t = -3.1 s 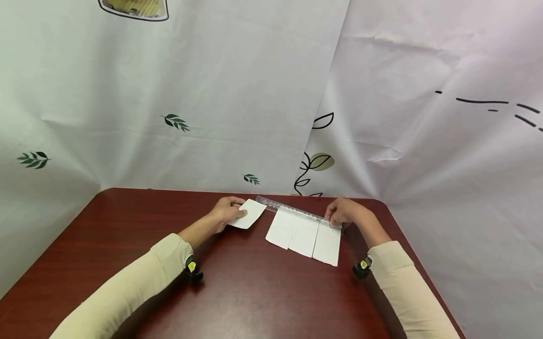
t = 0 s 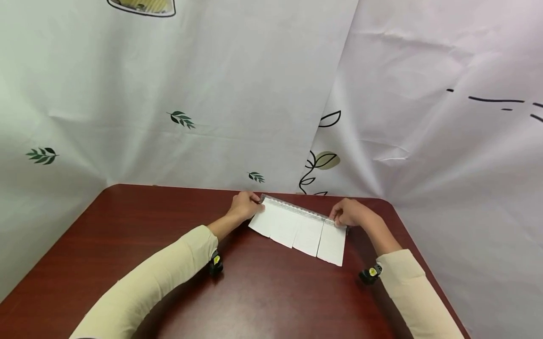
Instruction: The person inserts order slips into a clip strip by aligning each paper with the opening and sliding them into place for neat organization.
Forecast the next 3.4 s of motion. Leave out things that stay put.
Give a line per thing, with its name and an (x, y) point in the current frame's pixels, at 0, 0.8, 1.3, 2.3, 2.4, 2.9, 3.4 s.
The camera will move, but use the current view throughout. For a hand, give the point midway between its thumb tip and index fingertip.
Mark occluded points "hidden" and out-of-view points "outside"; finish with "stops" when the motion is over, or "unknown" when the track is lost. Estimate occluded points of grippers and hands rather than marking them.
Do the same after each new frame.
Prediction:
white paper order slip: (265, 218) (264, 219) (263, 219) (243, 220) (239, 219) (229, 218) hidden
clear clip strip holding white slips: (304, 211) (302, 211) (303, 210) (277, 203) (272, 201) (259, 200) hidden
left hand: (257, 206) (261, 196) (261, 197) (234, 199) (230, 199) (218, 200) unknown
right hand: (333, 224) (333, 225) (334, 225) (310, 210) (306, 208) (294, 203) unknown

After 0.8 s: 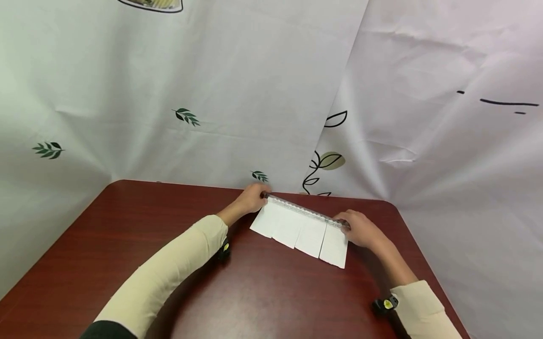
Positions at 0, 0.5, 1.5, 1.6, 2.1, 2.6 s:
white paper order slip: (266, 218) (266, 218) (246, 219) (242, 218) (231, 217) hidden
clear clip strip holding white slips: (305, 211) (306, 211) (280, 203) (275, 201) (262, 199) hidden
left hand: (264, 195) (264, 196) (237, 198) (233, 198) (221, 199) unknown
right hand: (336, 227) (338, 226) (313, 210) (309, 208) (297, 203) unknown

